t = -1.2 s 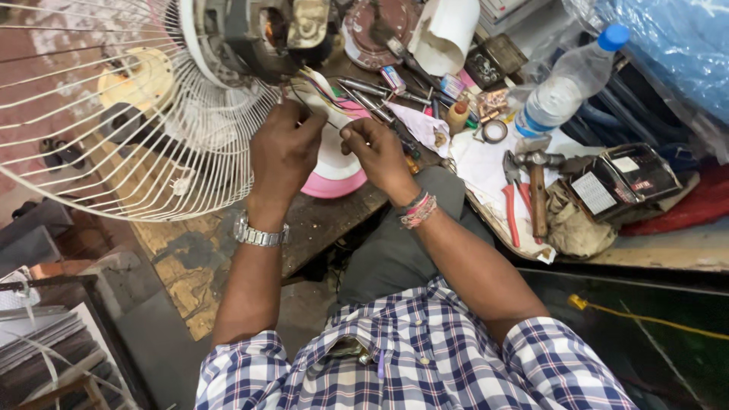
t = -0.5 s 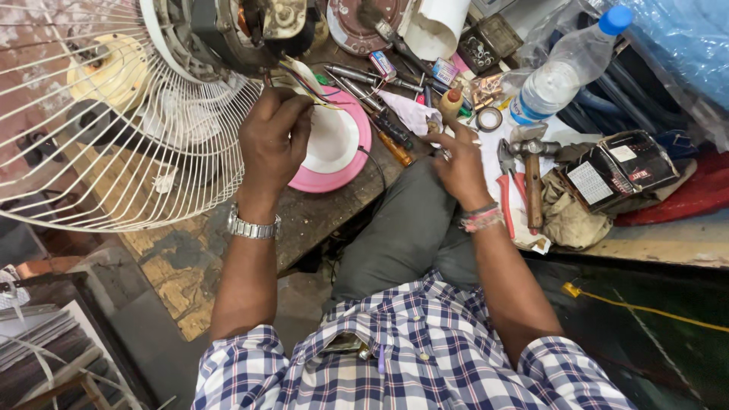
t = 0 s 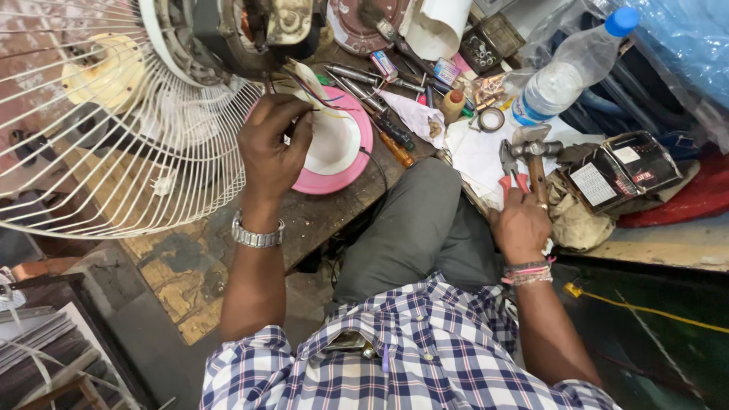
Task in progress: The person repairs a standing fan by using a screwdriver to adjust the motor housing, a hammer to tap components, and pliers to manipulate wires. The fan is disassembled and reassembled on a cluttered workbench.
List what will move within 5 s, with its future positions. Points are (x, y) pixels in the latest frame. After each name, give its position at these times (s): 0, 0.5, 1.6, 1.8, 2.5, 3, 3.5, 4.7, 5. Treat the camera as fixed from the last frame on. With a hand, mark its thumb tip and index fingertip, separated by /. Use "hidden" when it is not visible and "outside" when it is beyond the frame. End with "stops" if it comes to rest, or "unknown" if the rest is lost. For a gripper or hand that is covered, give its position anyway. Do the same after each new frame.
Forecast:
red-handled pliers: (511, 178) (507, 185) (388, 159) (392, 166) (373, 175) (342, 155) (333, 132) (328, 129) (328, 144)
bunch of thin fan motor wires: (310, 93) (317, 95) (308, 91) (313, 87) (304, 93) (300, 91) (293, 92) (299, 86) (301, 85)
left hand: (310, 116)/(309, 107) (316, 127)/(315, 113) (319, 120)/(319, 112) (319, 122)/(320, 112) (311, 119)/(307, 116) (310, 118)/(306, 114) (312, 120)/(307, 116) (303, 103)/(298, 104) (298, 102)/(298, 109)
right hand: (492, 213)/(514, 198) (503, 199)/(519, 196) (391, 197)/(382, 169) (388, 193)/(399, 180) (372, 209)/(363, 177) (346, 192)/(342, 161) (347, 162)/(346, 136) (331, 158)/(333, 157) (348, 149)/(324, 160)

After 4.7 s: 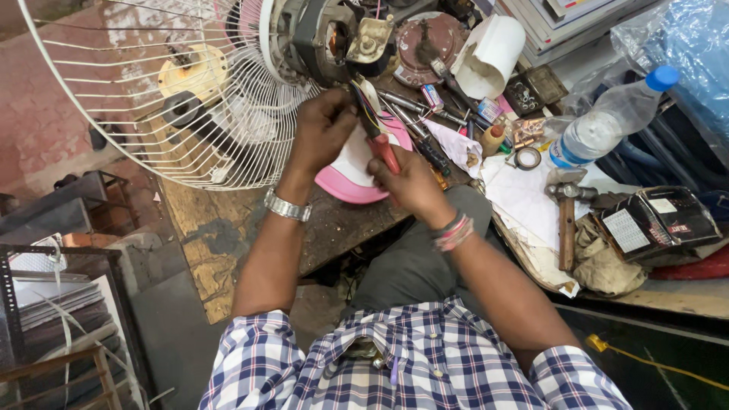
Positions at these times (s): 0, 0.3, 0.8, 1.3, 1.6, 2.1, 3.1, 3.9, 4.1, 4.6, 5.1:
red-handled pliers: (377, 137) (378, 149) (387, 198) (341, 213) stops
bunch of thin fan motor wires: (355, 96) (357, 95) (358, 103) (359, 106) (359, 108) (352, 112) (354, 97) (359, 101) (357, 101) (344, 107) (352, 105)
left hand: (355, 111)/(351, 112) (351, 111)/(350, 116) (355, 129)/(355, 123) (361, 145)/(366, 129) (364, 141)/(367, 132) (331, 175)/(313, 159) (328, 127)/(333, 106) (331, 128)/(336, 115) (331, 125)/(335, 113) (338, 132)/(335, 122) (335, 129)/(339, 120)
right hand: (372, 165)/(372, 165) (391, 158)/(365, 166) (386, 222)/(385, 206) (345, 224)/(348, 214) (345, 225)/(352, 217) (346, 228)/(342, 219) (399, 100)/(400, 91) (404, 102)/(403, 91) (388, 103)/(383, 100) (367, 116)/(367, 111) (386, 92)/(396, 86)

